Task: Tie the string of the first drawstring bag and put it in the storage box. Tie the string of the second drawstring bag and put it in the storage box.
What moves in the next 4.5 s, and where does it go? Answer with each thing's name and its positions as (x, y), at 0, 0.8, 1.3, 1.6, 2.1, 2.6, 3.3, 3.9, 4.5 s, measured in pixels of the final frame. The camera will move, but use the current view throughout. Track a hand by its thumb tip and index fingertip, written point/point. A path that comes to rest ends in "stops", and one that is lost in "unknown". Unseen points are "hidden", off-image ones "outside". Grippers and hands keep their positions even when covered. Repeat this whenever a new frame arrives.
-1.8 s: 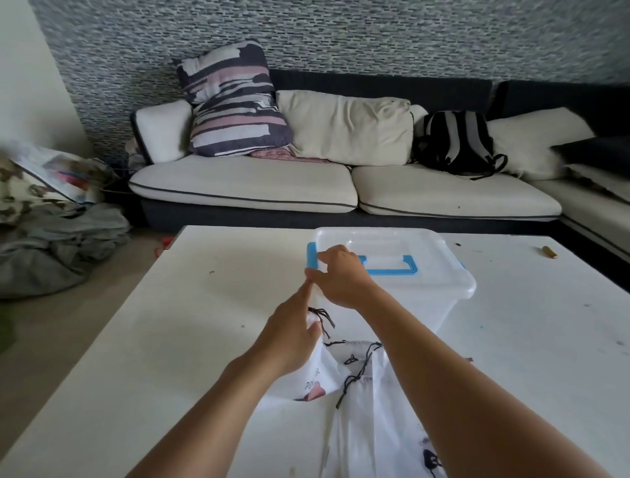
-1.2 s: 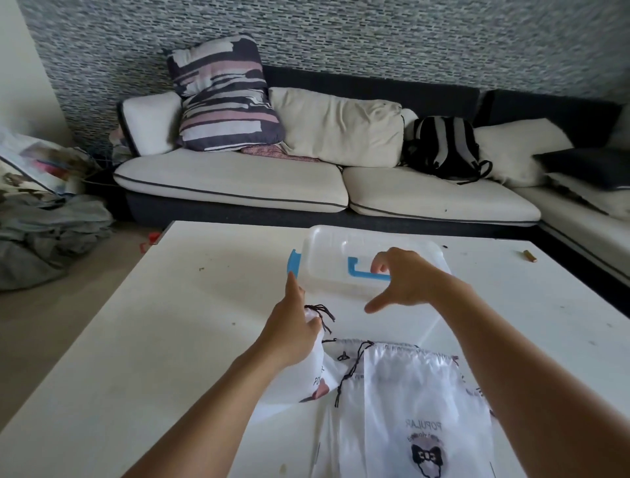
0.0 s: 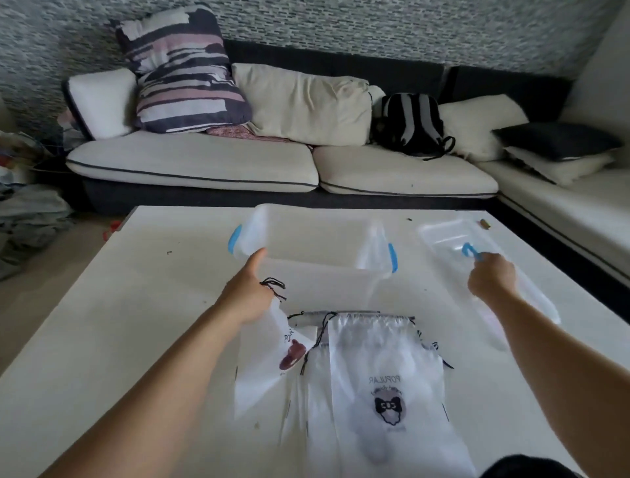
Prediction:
translucent storage box with blue latches: (312, 256) (208, 270) (165, 339) (149, 368) (156, 377) (165, 309) (176, 277) stops
translucent lid with blue handle: (484, 276) (491, 327) stops
white drawstring bag with brown bear print: (271, 353) (169, 369) (78, 416) (57, 232) (191, 325) (179, 314) (174, 300) stops
white drawstring bag with bow-tie bear print: (386, 389) (396, 386) (396, 350) (396, 350) (396, 350) (396, 350) (387, 364) (346, 277) (297, 291)
stack of white drawstring bags: (369, 394) (387, 391) (382, 376) stops
left hand: (265, 290)/(269, 247) (130, 277)/(140, 257) (79, 291)/(107, 273) outside (191, 294)/(190, 267) (254, 303)/(212, 314) (334, 330)/(317, 305) (321, 231)/(310, 248) (277, 230)/(267, 213)
right hand: (485, 272)/(479, 266) (376, 342)/(376, 321) (272, 292)/(282, 307) (258, 310)/(266, 325) (264, 312)/(271, 327) (247, 294)/(252, 307) (363, 337)/(370, 331) (306, 283)/(305, 286) (362, 211)/(340, 223)

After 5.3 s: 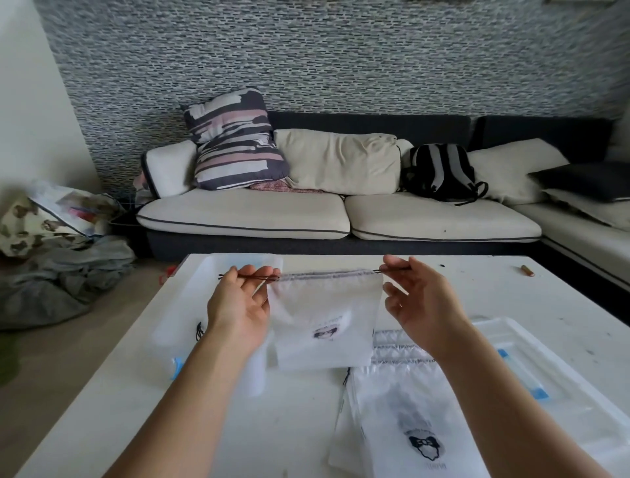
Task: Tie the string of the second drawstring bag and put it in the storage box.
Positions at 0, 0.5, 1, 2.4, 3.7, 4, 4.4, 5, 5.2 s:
white drawstring bag with bow-tie bear print: (325, 317) (338, 317) (347, 379) (344, 385) (334, 345) (341, 375) (345, 372) (343, 363) (339, 385)
left hand: (238, 270)/(253, 272) (177, 262)/(199, 267) (317, 281)/(324, 291) (317, 271)/(337, 273) (216, 259)/(225, 275) (262, 257)/(276, 282) (324, 322)/(294, 277) (327, 296)/(327, 325) (322, 296)/(335, 317)
right hand: (403, 261)/(384, 264) (466, 266)/(456, 268) (374, 247)/(371, 275) (330, 328)/(339, 336) (411, 275)/(418, 277) (346, 333)/(347, 314) (355, 315)/(356, 320) (345, 306)/(372, 323) (341, 308)/(350, 325)

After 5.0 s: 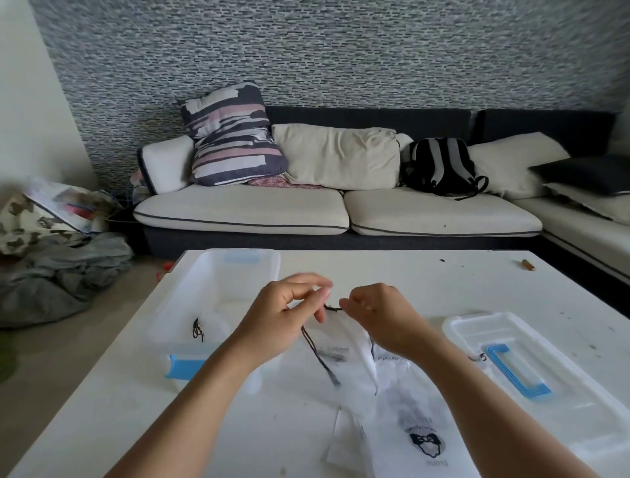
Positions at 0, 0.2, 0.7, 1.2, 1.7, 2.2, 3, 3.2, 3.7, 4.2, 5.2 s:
white drawstring bag with bow-tie bear print: (340, 360) (335, 382) (348, 393) (379, 384) (367, 391) (373, 395) (369, 408) (362, 387) (364, 383) (374, 362) (359, 367)
left hand: (324, 291)/(325, 321) (319, 290)/(333, 312) (329, 290)/(328, 324) (326, 284)/(351, 297) (325, 286)/(346, 305) (331, 292)/(341, 294) (333, 304)/(341, 300) (325, 295)/(320, 285) (346, 312)/(354, 314) (313, 284)/(324, 288) (302, 282)/(319, 292)
right hand: (343, 301)/(370, 318) (339, 303)/(348, 321) (328, 304)/(321, 300) (349, 277)/(350, 291) (342, 281)/(344, 291) (358, 275)/(362, 283) (357, 269)/(356, 280) (353, 278)/(358, 293) (341, 289)/(340, 300) (360, 278)/(361, 288) (335, 293)/(337, 304)

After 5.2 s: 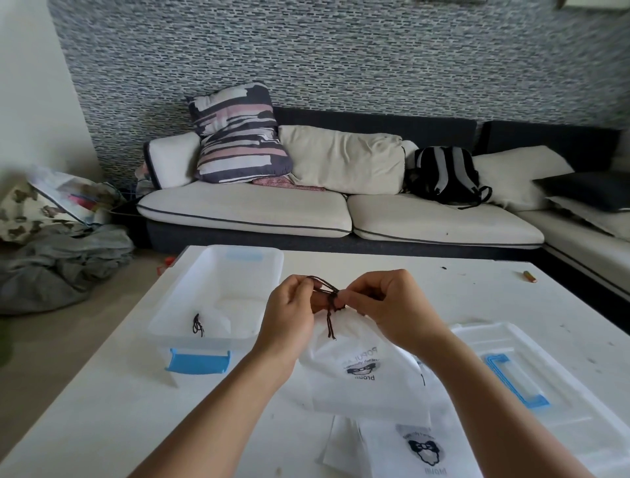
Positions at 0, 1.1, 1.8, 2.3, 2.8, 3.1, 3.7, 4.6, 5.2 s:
white drawstring bag with bow-tie bear print: (361, 370) (342, 373) (325, 388) (312, 388) (337, 389) (325, 380) (328, 387) (309, 401) (360, 393)
left hand: (307, 281)/(324, 292) (345, 296)/(348, 295) (335, 289)/(338, 292) (335, 292)/(342, 294) (329, 300)/(335, 301) (330, 297)/(335, 295) (338, 303)/(345, 290) (344, 315)/(354, 311) (333, 304)/(340, 297)
right hand: (340, 294)/(341, 305) (347, 300)/(352, 311) (348, 300)/(348, 309) (344, 310)/(346, 315) (342, 301)/(346, 306) (343, 309)/(339, 311) (340, 319)/(349, 306) (344, 339)/(337, 334) (350, 305)/(349, 316)

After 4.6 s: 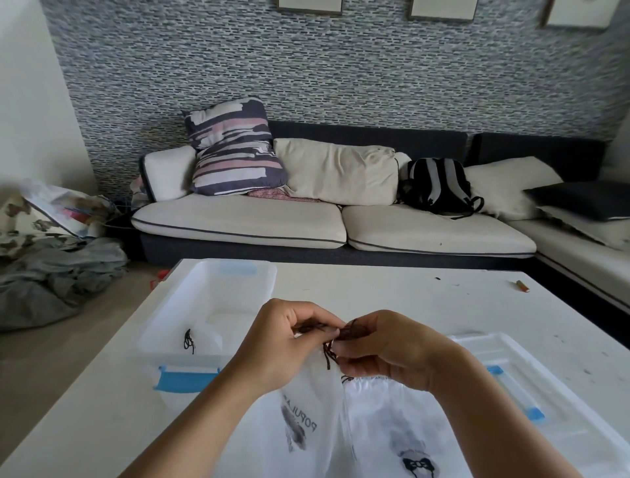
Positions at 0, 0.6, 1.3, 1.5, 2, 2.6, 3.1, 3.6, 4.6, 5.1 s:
white drawstring bag with bow-tie bear print: (298, 419) (350, 410) (345, 404) (343, 402) (334, 394) (346, 402) (355, 400) (350, 415) (366, 402) (348, 404)
left hand: (334, 330)/(344, 326) (323, 318)/(329, 311) (318, 315)/(324, 318) (317, 315)/(322, 318) (315, 312)/(321, 315) (323, 313)/(328, 309) (321, 313)/(329, 310) (328, 317)/(332, 313) (325, 311)/(330, 308) (325, 318)/(334, 315)
right hand: (333, 354)/(327, 349) (340, 319)/(339, 331) (343, 317)/(335, 313) (335, 332)/(334, 316) (336, 330)/(323, 325) (328, 325)/(329, 324) (333, 321)/(325, 316) (340, 326)/(339, 335) (339, 288)/(332, 302) (321, 333)/(318, 330)

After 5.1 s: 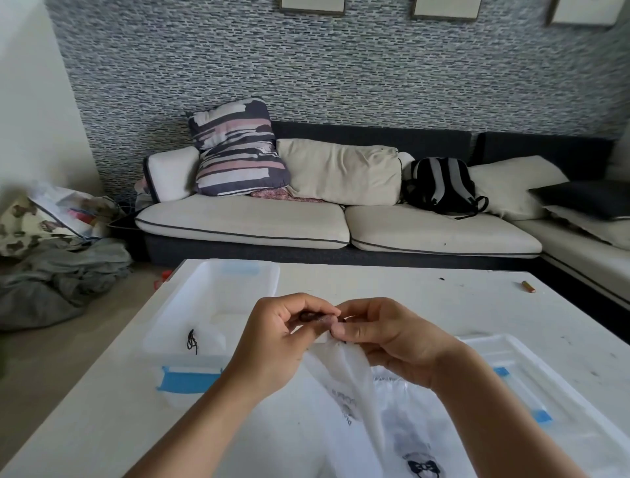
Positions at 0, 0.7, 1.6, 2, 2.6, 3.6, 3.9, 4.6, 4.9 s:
white drawstring bag with bow-tie bear print: (352, 406) (351, 404) (342, 402) (367, 400) (343, 404) (353, 403) (357, 406) (354, 406) (350, 406)
left hand: (328, 319)/(338, 315) (327, 319)/(336, 314) (329, 317)/(333, 311) (325, 309)/(343, 315) (299, 329)/(289, 339) (326, 322)/(333, 305) (324, 316)/(324, 297) (324, 318)/(338, 307) (320, 317)/(331, 318)
right hand: (325, 334)/(322, 331) (335, 321)/(337, 332) (329, 304)/(330, 321) (329, 298)/(332, 317) (326, 313)/(330, 332) (329, 311)/(335, 327) (328, 311)/(334, 328) (330, 316)/(337, 330) (328, 318)/(333, 333)

